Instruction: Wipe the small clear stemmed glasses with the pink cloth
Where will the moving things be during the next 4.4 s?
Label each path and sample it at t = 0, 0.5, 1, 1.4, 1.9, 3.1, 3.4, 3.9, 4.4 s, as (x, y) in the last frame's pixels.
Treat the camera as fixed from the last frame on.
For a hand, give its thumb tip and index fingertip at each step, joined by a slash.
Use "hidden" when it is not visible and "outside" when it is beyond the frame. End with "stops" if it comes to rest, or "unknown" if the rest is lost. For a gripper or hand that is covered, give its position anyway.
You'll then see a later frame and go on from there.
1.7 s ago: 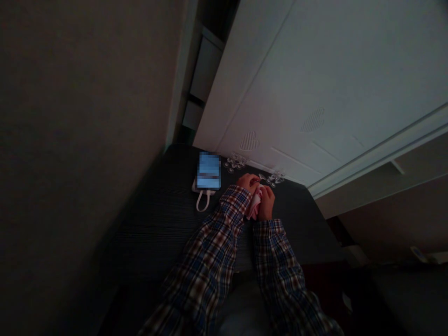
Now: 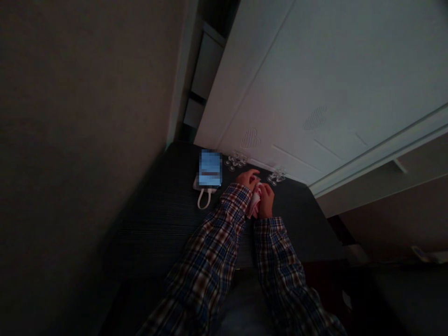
pink cloth: (255, 201) (256, 201) (255, 201) (254, 201) (255, 201) (255, 201) (254, 203) (251, 210) (261, 221)
small clear stemmed glass: (255, 178) (256, 180) (253, 177) (254, 180) (252, 179) (252, 187) (251, 193) (250, 202) (248, 211)
left hand: (257, 181)/(259, 174) (257, 184)/(260, 177) (257, 180)/(256, 174) (257, 184)/(256, 178) (260, 179)/(256, 176) (256, 177)/(256, 178) (254, 181)/(253, 182) (252, 194)/(250, 189) (253, 222)/(241, 193)
right hand: (262, 186)/(258, 187) (263, 186)/(259, 188) (262, 187)/(258, 188) (263, 187)/(258, 188) (263, 187)/(259, 188) (264, 184)/(260, 187) (263, 186)/(258, 188) (259, 193)/(254, 195) (269, 203)/(263, 206)

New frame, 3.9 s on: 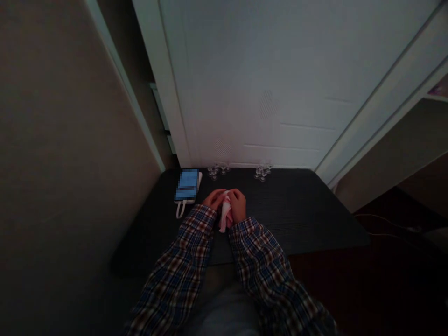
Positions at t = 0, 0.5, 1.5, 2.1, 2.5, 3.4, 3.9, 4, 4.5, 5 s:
pink cloth: (225, 211) (232, 219) (224, 216) (226, 218) (226, 219) (225, 224) stops
small clear stemmed glass: (224, 203) (220, 213) (214, 213) (216, 215) stops
left hand: (225, 197)/(226, 192) (227, 222)/(219, 197) (215, 206)/(219, 208) (215, 207)/(220, 209) (216, 209)/(218, 207) (220, 211)/(221, 209) (220, 211)/(221, 208) (220, 211)/(222, 209) (222, 213)/(221, 206) (221, 211)/(221, 204)
right hand: (231, 194)/(227, 197) (238, 201)/(233, 205) (228, 212)/(222, 206) (230, 210)/(224, 205) (230, 209)/(224, 208) stops

